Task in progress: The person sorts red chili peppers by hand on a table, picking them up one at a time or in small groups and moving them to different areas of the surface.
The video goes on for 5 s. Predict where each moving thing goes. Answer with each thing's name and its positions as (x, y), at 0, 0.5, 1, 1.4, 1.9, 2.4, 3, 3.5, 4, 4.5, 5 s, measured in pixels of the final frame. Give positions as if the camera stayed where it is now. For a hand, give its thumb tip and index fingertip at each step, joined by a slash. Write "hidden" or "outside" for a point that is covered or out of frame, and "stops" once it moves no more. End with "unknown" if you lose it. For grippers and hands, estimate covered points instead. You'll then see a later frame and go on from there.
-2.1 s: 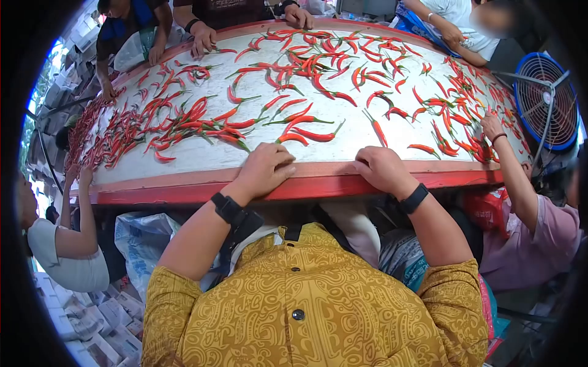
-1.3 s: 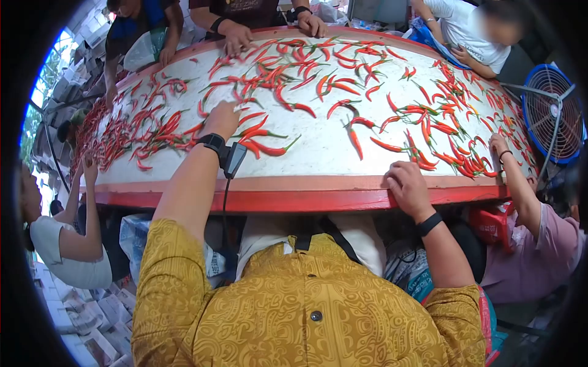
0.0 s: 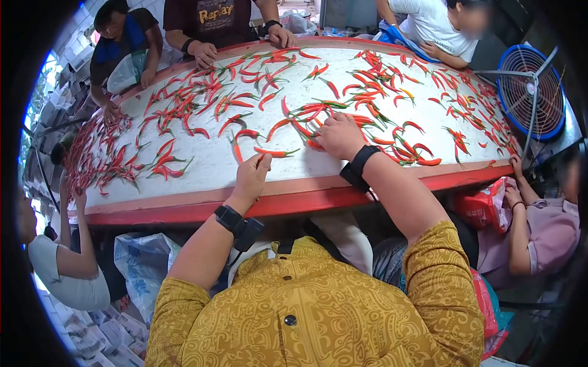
small red chili: (260, 160) (321, 165) (374, 170) (383, 168) (411, 166) (428, 144) (454, 158) (469, 167) (478, 157) hidden hidden
yellow-orange chili: (408, 95) (408, 95) (408, 95) (408, 95) (406, 93) (444, 148) (446, 148) (470, 161) (480, 154) (482, 144) (489, 147)
orange chili: hidden (469, 101) (469, 101) (469, 101) (469, 101) (469, 101) (469, 101) (467, 97) (485, 113) (481, 141) (488, 144)
left hand: (269, 153)/(266, 169) (324, 163)/(323, 162) (376, 176)/(376, 171) (381, 169)/(382, 164) (409, 163)/(411, 160) (441, 138)/(441, 143) (450, 147)/(445, 152) (468, 163)/(469, 161) (481, 156)/(479, 154) (484, 143)/(482, 147) (491, 148)/(486, 148)
right hand: (321, 140)/(326, 132) (382, 172)/(379, 165) (423, 169)/(423, 166) (438, 127)/(438, 128) (409, 97)/(411, 97) (455, 157)/(452, 152) (474, 163)/(468, 158) (467, 104)/(466, 100) (490, 122)/(488, 117) (488, 153)/(484, 146) (500, 104)/(497, 102)

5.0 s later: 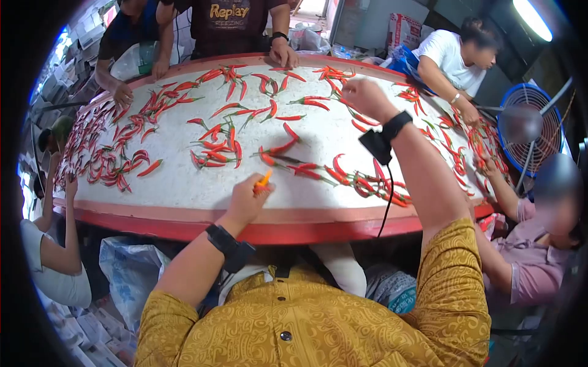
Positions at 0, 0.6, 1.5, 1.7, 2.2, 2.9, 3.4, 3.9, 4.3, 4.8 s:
yellow-orange chili: (260, 185) (306, 183) (243, 253) (205, 299) hidden hidden hidden hidden hidden hidden
orange chili: (266, 179) (305, 175) (250, 240) (208, 293) hidden hidden hidden hidden hidden hidden
left hand: (274, 186)/(264, 186) (309, 184)/(303, 178) (260, 239)/(256, 234) (211, 295)/(196, 288) (383, 234)/(379, 225) (419, 206)/(413, 202) (457, 202)/(455, 200) (466, 193)/(467, 185) (482, 204)/(482, 198) (494, 200)/(494, 196)
right hand: (345, 93)/(343, 92) (318, 83)/(321, 77) (409, 228)/(401, 221) (426, 211)/(419, 205) (444, 212)/(439, 208) (467, 189)/(465, 184) (480, 187)/(477, 184) (490, 185)/(488, 181) (496, 186)/(493, 184) (500, 176)/(497, 176)

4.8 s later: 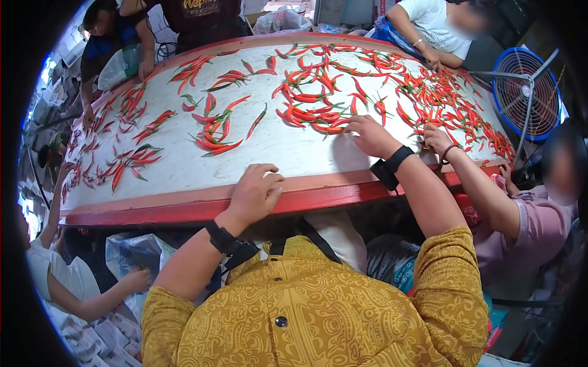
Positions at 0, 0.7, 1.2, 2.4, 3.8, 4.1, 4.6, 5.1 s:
green chili: hidden hidden hidden hidden hidden hidden (454, 81) (506, 155)
left hand: (279, 189)/(280, 180) (347, 181)/(346, 176) (377, 173)/(378, 171) (438, 170)/(433, 157) (417, 86)/(418, 77) (405, 91)/(403, 88) (456, 83)/(453, 80) (508, 150)/(506, 149)
right hand: (355, 133)/(348, 133) (405, 133)/(402, 132) (428, 144)/(426, 144) (434, 125)/(430, 116) (480, 153)/(477, 143) (494, 167)/(491, 157) (500, 149)/(500, 142) (506, 155)/(504, 156)

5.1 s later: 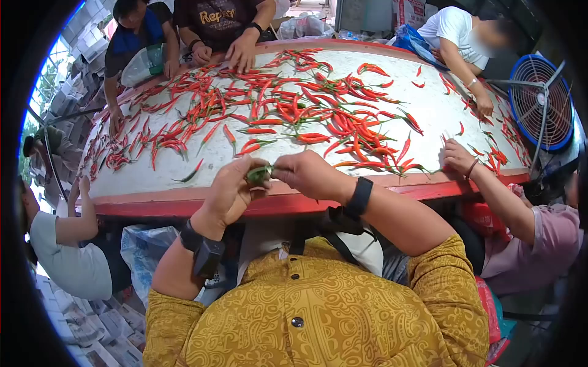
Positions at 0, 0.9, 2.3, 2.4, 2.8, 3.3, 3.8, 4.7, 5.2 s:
green chili: (259, 174) (272, 231) hidden hidden hidden hidden hidden hidden hidden
thin red chili with green stem: hidden hidden hidden hidden hidden hidden (475, 108) (511, 166) hidden
left hand: (255, 162)/(265, 160) (256, 233)/(252, 236) (412, 154)/(410, 145) (432, 170)/(430, 166) (446, 161)/(446, 146) (480, 180)/(479, 173) (491, 172)/(490, 168) (505, 164)/(506, 163) (441, 241)/(433, 244)
right hand: (273, 174)/(277, 175) (389, 139)/(386, 136) (473, 178)/(472, 177) (477, 172)/(478, 171) (491, 171)/(489, 168) (494, 142)/(491, 136) (473, 123)/(471, 119) (519, 179)/(518, 173) (515, 165)/(511, 164)

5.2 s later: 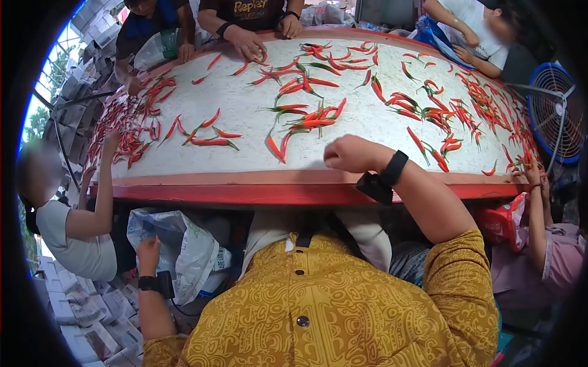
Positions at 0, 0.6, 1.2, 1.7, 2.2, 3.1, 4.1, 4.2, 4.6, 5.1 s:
curved red chili: (490, 172) (490, 172) (490, 172) (490, 172) (486, 174) (481, 159) hidden hidden hidden hidden
small dark chili: hidden hidden hidden hidden hidden hidden hidden hidden (442, 92) (508, 158)
left hand: (157, 241)/(154, 240) (284, 171)/(281, 169) (337, 171)/(333, 165) (450, 189)/(451, 184) (434, 165)/(433, 159) (441, 161)/(441, 156) (432, 97)/(430, 92) (424, 95)/(422, 92) (444, 95)/(441, 88) (509, 162)/(506, 156)
right hand: (330, 164)/(328, 161) (423, 170)/(423, 168) (456, 156)/(451, 150) (459, 168)/(452, 166) (497, 176)/(493, 174) (488, 146)/(482, 143) (519, 184)/(518, 177) (523, 183)/(523, 176) (529, 185)/(528, 179) (530, 175)/(530, 168)

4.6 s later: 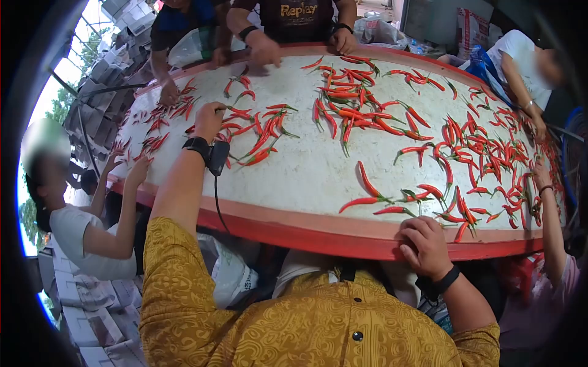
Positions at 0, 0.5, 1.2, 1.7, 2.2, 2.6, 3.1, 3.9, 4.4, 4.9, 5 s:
small dark chili: (221, 109) (231, 188) hidden hidden hidden hidden hidden hidden hidden hidden hidden
slender red chili: hidden hidden hidden hidden (507, 209) (507, 209) (514, 245) hidden hidden hidden hidden
left hand: (221, 113)/(224, 105) (228, 195)/(232, 184) (265, 275)/(259, 268) (422, 198)/(412, 196) (408, 205)/(403, 196) (429, 212)/(426, 203) (542, 233)/(543, 224) (485, 282)/(484, 277) (526, 256)/(526, 251) (537, 221)/(541, 212) (542, 226)/(546, 219)
right hand: (403, 247)/(406, 235) (437, 226)/(437, 211) (486, 228)/(484, 228) (503, 231)/(502, 227) (518, 231)/(518, 227) (529, 230)/(530, 227) (531, 244)/(530, 241) (547, 213)/(546, 201) (544, 234)/(542, 229) (556, 224)/(555, 223) (557, 219)/(556, 218)

